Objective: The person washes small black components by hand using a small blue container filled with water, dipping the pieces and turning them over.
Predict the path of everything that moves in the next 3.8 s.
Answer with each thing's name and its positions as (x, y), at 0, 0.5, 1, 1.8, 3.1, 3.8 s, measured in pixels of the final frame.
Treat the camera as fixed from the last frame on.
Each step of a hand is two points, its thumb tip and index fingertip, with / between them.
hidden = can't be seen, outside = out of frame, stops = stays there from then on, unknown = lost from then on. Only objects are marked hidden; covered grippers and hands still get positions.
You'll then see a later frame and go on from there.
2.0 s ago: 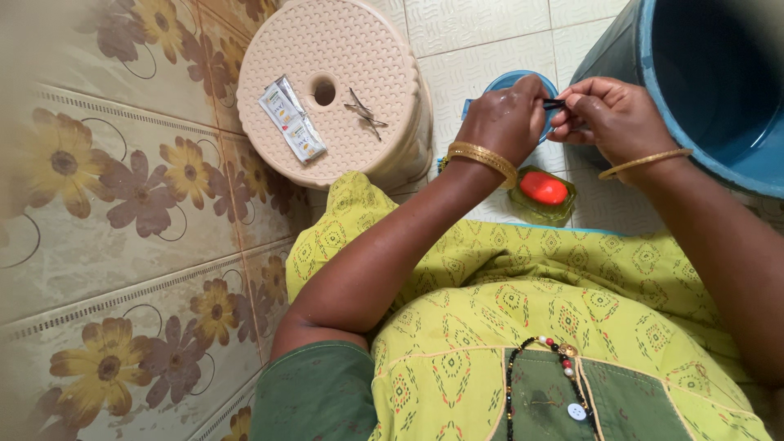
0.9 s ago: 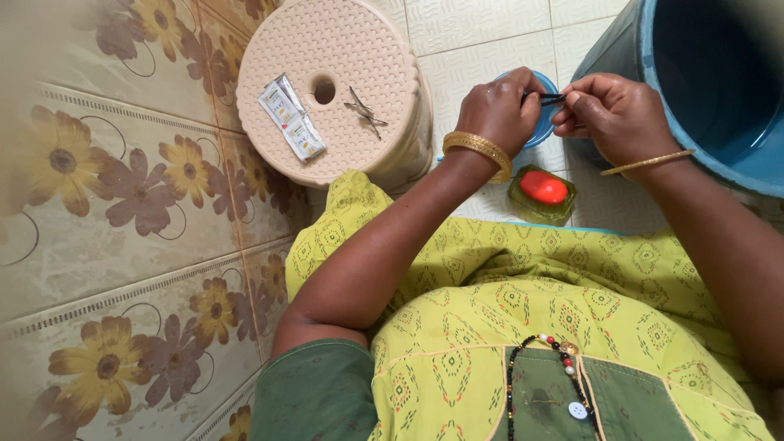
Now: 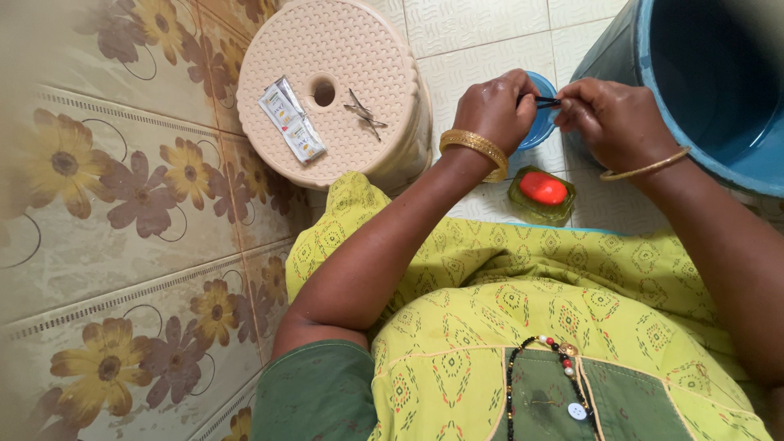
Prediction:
black hair clips: (548, 102) (545, 97) (544, 97) (546, 98) (557, 86) (562, 86)
left hand: (530, 94)/(529, 96) (525, 90)/(531, 95) (529, 87)/(535, 86) (530, 87)/(535, 87) (529, 86)/(550, 81) (537, 91)/(542, 93)
right hand: (560, 105)/(561, 97) (573, 93)/(561, 99) (572, 94)/(560, 99) (571, 98)/(558, 104) (592, 73)/(575, 79) (589, 73)/(592, 73)

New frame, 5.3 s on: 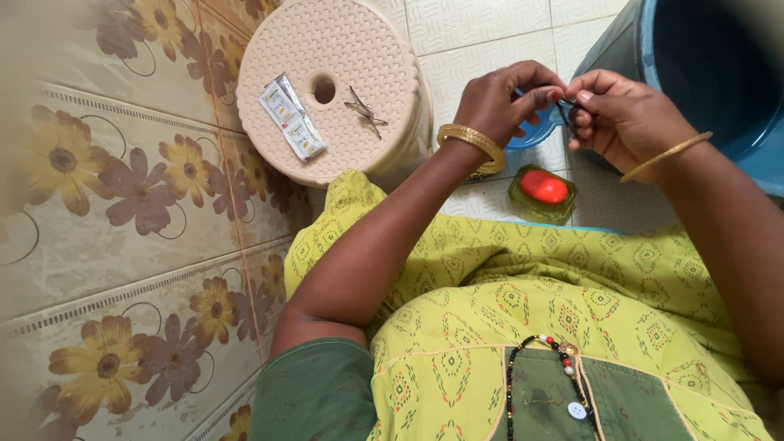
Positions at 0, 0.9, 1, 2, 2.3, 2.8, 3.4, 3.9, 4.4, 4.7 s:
black hair clips: (565, 108) (548, 98) (546, 99) (554, 109) (554, 108) hidden hidden (555, 105) stops
left hand: (558, 92)/(560, 89) (543, 78)/(534, 97) (543, 79)/(533, 99) (553, 89)/(542, 107) (553, 89)/(542, 107) (554, 93)/(541, 112) (555, 94)/(540, 112) (548, 84)/(538, 101) (544, 78)/(534, 96) (549, 84)/(540, 100)
right hand: (580, 92)/(571, 94) (572, 93)/(556, 98) (569, 101)/(555, 98) (565, 103)/(560, 109) (565, 106)/(557, 110) (558, 105)/(558, 113) (555, 106)/(552, 116) (569, 95)/(557, 106) (575, 101)/(561, 103) (568, 103)/(558, 108)

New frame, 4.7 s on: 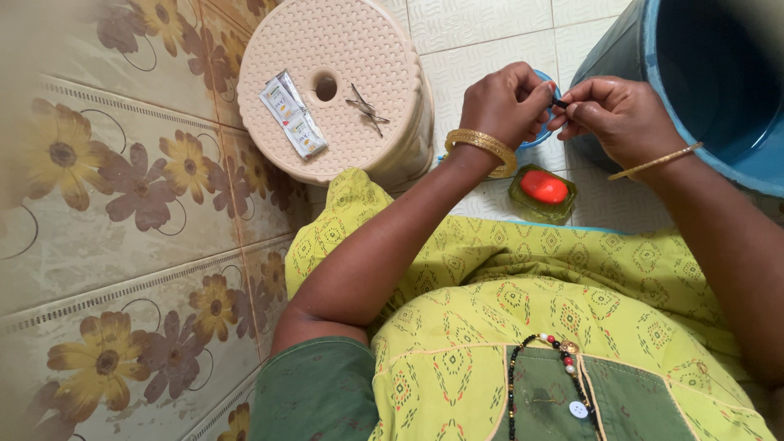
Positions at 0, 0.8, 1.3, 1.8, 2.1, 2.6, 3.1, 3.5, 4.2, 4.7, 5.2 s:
black hair clips: (559, 104) (561, 97) (563, 99) (570, 97) (570, 98) (571, 97) (572, 97) (565, 93) (568, 113) (570, 117) (569, 110)
left hand: (553, 84)/(543, 99) (540, 78)/(545, 95) (541, 81)/(551, 90) (547, 82)/(554, 95) (552, 82)/(552, 100) (549, 84)/(557, 95) (550, 81)/(552, 99) (552, 78)/(548, 95) (565, 86)/(561, 104) (570, 92)/(562, 108) (564, 85)/(559, 102)
right hand: (571, 103)/(561, 108) (599, 89)/(588, 96) (575, 104)/(562, 101) (571, 102)/(564, 99) (568, 103)/(563, 99) (571, 103)/(564, 100) (564, 102)/(569, 97) (582, 106)/(570, 98) (577, 106)/(571, 106) (573, 102)/(570, 111) (581, 100)/(570, 107)

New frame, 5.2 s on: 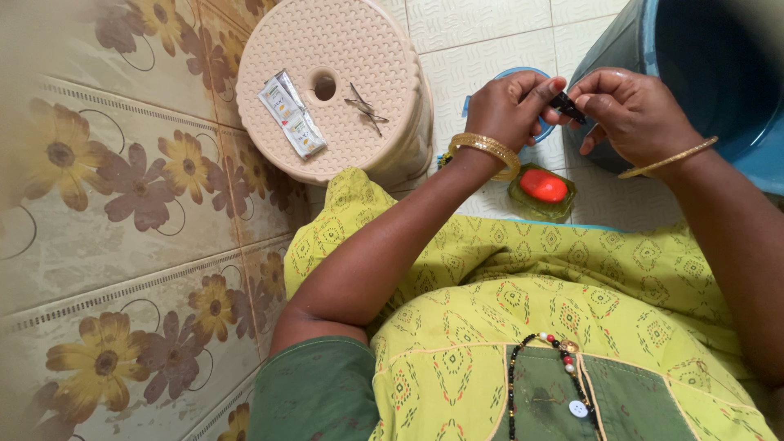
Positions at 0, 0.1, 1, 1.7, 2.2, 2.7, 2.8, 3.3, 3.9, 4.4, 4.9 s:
black hair clips: (567, 107) (567, 108) (563, 112) (546, 99) (532, 110) (534, 102) (535, 100) (537, 92) (537, 78) (538, 60) (535, 70)
left hand: (562, 82)/(557, 99) (564, 83)/(558, 100) (563, 87)/(554, 105) (543, 79)/(550, 80) (524, 71)/(527, 48) (510, 75)/(524, 59) (513, 70)/(524, 58) (516, 74)/(527, 66) (510, 86)/(515, 75) (508, 78)/(508, 64) (517, 67)/(520, 51)
right hand: (579, 97)/(569, 104) (577, 97)/(567, 105) (570, 101)/(563, 110) (553, 100)/(548, 100) (523, 94)/(527, 112) (527, 81)/(527, 94) (535, 70)/(532, 93) (523, 86)/(523, 88) (511, 105)/(514, 105) (551, 40)/(524, 55) (545, 71)/(528, 63)

